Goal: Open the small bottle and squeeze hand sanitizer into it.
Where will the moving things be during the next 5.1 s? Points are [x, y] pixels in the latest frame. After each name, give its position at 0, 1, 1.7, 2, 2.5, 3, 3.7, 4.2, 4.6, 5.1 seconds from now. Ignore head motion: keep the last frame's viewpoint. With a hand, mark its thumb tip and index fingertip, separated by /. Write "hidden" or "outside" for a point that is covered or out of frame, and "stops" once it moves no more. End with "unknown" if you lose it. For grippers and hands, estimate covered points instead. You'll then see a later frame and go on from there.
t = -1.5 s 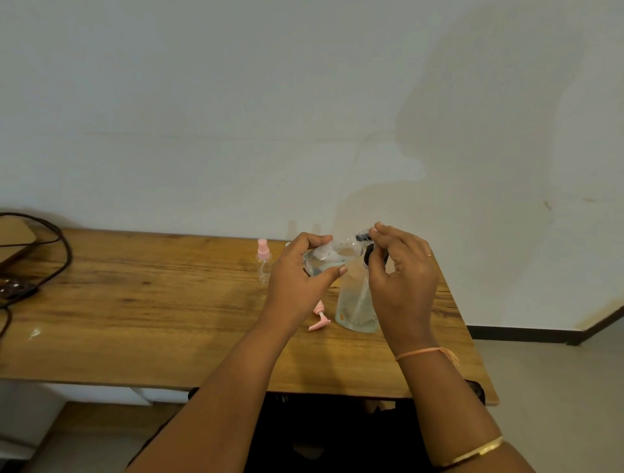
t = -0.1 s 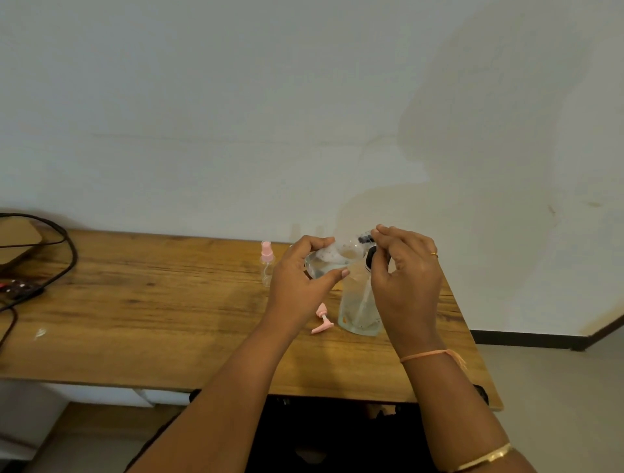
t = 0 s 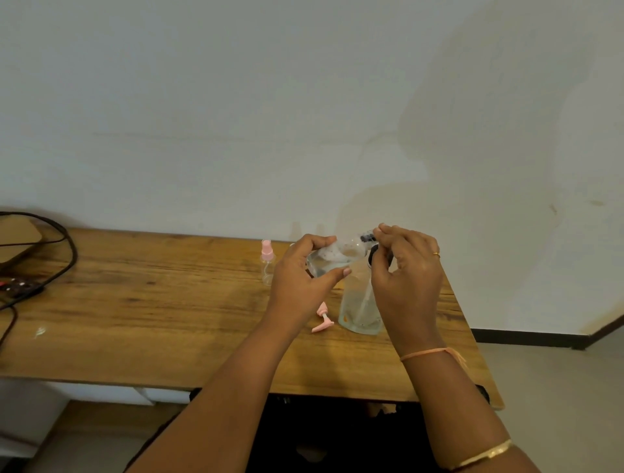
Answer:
left hand: [351, 267]/[336, 244] [353, 266]/[341, 239] [353, 264]/[339, 235] [353, 266]/[341, 234] [355, 261]/[344, 230] stops

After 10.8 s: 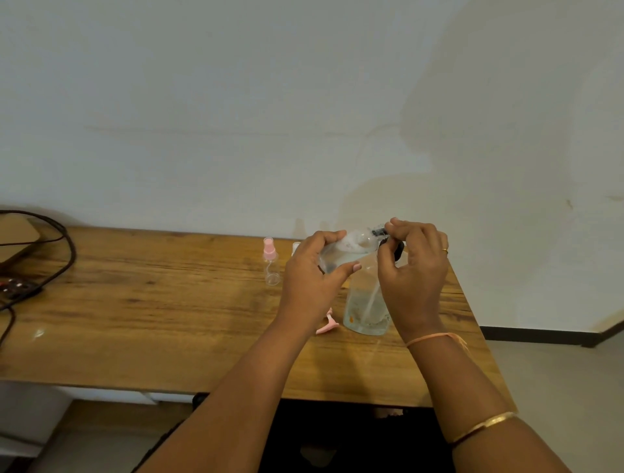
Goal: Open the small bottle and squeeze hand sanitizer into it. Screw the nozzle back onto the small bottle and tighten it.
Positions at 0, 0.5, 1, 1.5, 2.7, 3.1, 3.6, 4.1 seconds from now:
small clear pump bottle: [347, 250] [347, 250] [346, 247] [347, 254] [307, 252] [288, 257] [281, 259] [273, 260]
pink pump nozzle: [330, 322] [330, 322] [330, 322] [330, 322] [330, 322] [311, 287] [311, 282] [325, 263]
left hand: [362, 261]/[347, 232] [364, 261]/[348, 233] [363, 255]/[346, 226] [362, 265]/[346, 239] [324, 260]/[308, 235] [306, 265]/[287, 245] [297, 267]/[277, 245] [292, 267]/[271, 248]
right hand: [388, 237]/[386, 228] [390, 236]/[387, 228] [393, 235]/[387, 223] [396, 241]/[391, 224] [367, 242]/[358, 226] [318, 298]/[312, 293] [316, 288]/[312, 271] [320, 262]/[307, 244]

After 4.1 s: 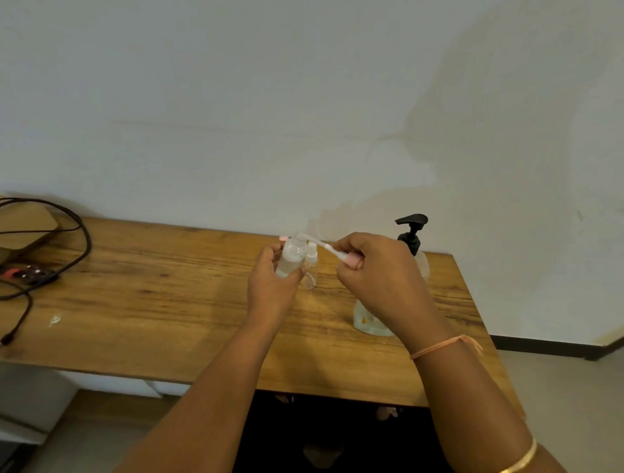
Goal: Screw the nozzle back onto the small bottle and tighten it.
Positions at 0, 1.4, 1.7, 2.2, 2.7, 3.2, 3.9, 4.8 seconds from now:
small clear pump bottle: [292, 257] [337, 281] [342, 280] [338, 280] [338, 281] [340, 279] [335, 280] [333, 279]
pink pump nozzle: [349, 258] [357, 253] [353, 246] [349, 242] [354, 245] [350, 244] [345, 244] [344, 244]
left hand: [309, 264]/[291, 245] [355, 289]/[346, 264] [359, 291]/[346, 265] [355, 285]/[343, 263] [355, 285]/[344, 260] [356, 286]/[344, 259] [352, 288]/[343, 265] [346, 291]/[341, 264]
right hand: [342, 259]/[329, 240] [332, 264]/[345, 204] [338, 254]/[352, 209] [330, 254]/[356, 207] [328, 257]/[373, 204] [331, 255]/[338, 233] [337, 257]/[339, 240] [336, 258]/[332, 247]

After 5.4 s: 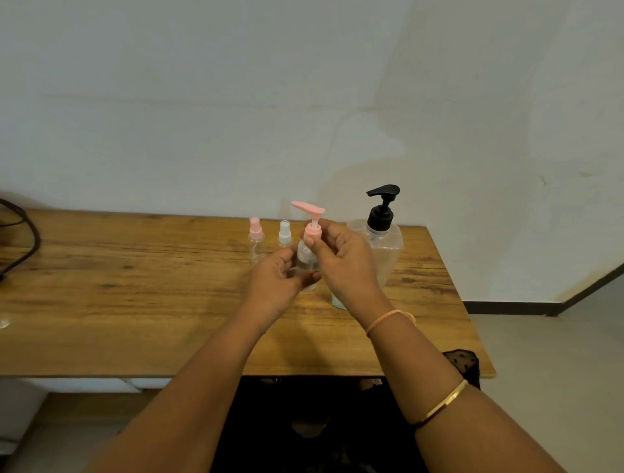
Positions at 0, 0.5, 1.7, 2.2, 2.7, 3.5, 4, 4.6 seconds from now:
small clear spray bottle: [285, 247] [285, 247] [285, 247] [285, 247] [285, 247] [285, 246] [287, 260] [300, 285]
white spray nozzle with tube: [285, 230] [285, 230] [285, 230] [285, 230] [285, 230] [285, 229] [288, 245] [312, 264]
left hand: [320, 273]/[317, 248] [311, 266]/[306, 246] [277, 272]/[271, 254] [274, 266]/[268, 251] [274, 267]/[269, 252] [288, 245]/[280, 224] [292, 255]/[286, 252] [321, 284]/[306, 246]
right hand: [306, 235]/[302, 223] [291, 248]/[296, 227] [311, 256]/[310, 238] [309, 253]/[313, 234] [308, 257]/[324, 232] [319, 280]/[311, 264] [315, 280]/[309, 261] [293, 269]/[306, 266]

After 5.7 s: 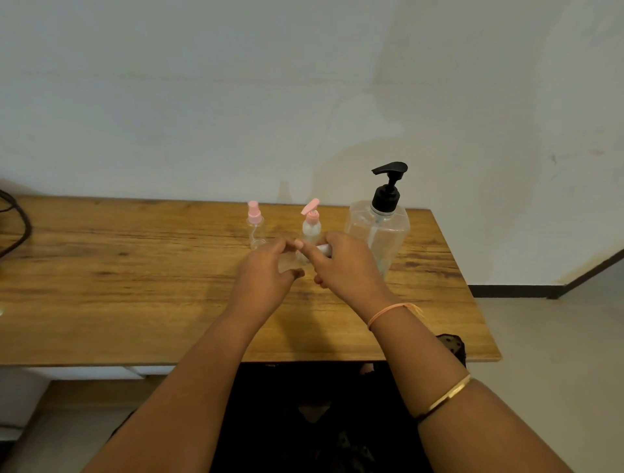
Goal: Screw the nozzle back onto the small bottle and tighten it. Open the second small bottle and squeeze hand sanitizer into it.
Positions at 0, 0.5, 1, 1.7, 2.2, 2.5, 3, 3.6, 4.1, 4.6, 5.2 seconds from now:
small clear spray bottle: [291, 260] [290, 259] [287, 259] [264, 254] [274, 253] [278, 256] [287, 257] [324, 223] [337, 201] [346, 189] [345, 189]
white spray nozzle with tube: [322, 251] [318, 252] [315, 252] [337, 261] [332, 295] [327, 294] [332, 296] [338, 300] stops
left hand: [303, 268]/[300, 243] [304, 267]/[299, 243] [302, 266]/[298, 245] [266, 264]/[257, 244] [280, 261]/[266, 240] [285, 265]/[270, 242] [297, 266]/[284, 247] [340, 228]/[327, 195] [351, 202]/[336, 162] [362, 200]/[337, 168] [355, 197]/[331, 167]
right hand: [295, 240]/[311, 247] [300, 247]/[306, 245] [290, 248]/[302, 226] [325, 264]/[333, 252] [331, 291]/[340, 287] [323, 290]/[331, 282] [323, 274]/[340, 277] [390, 183]/[388, 158] [397, 174]/[388, 156] [393, 183]/[385, 165] [398, 181]/[389, 161]

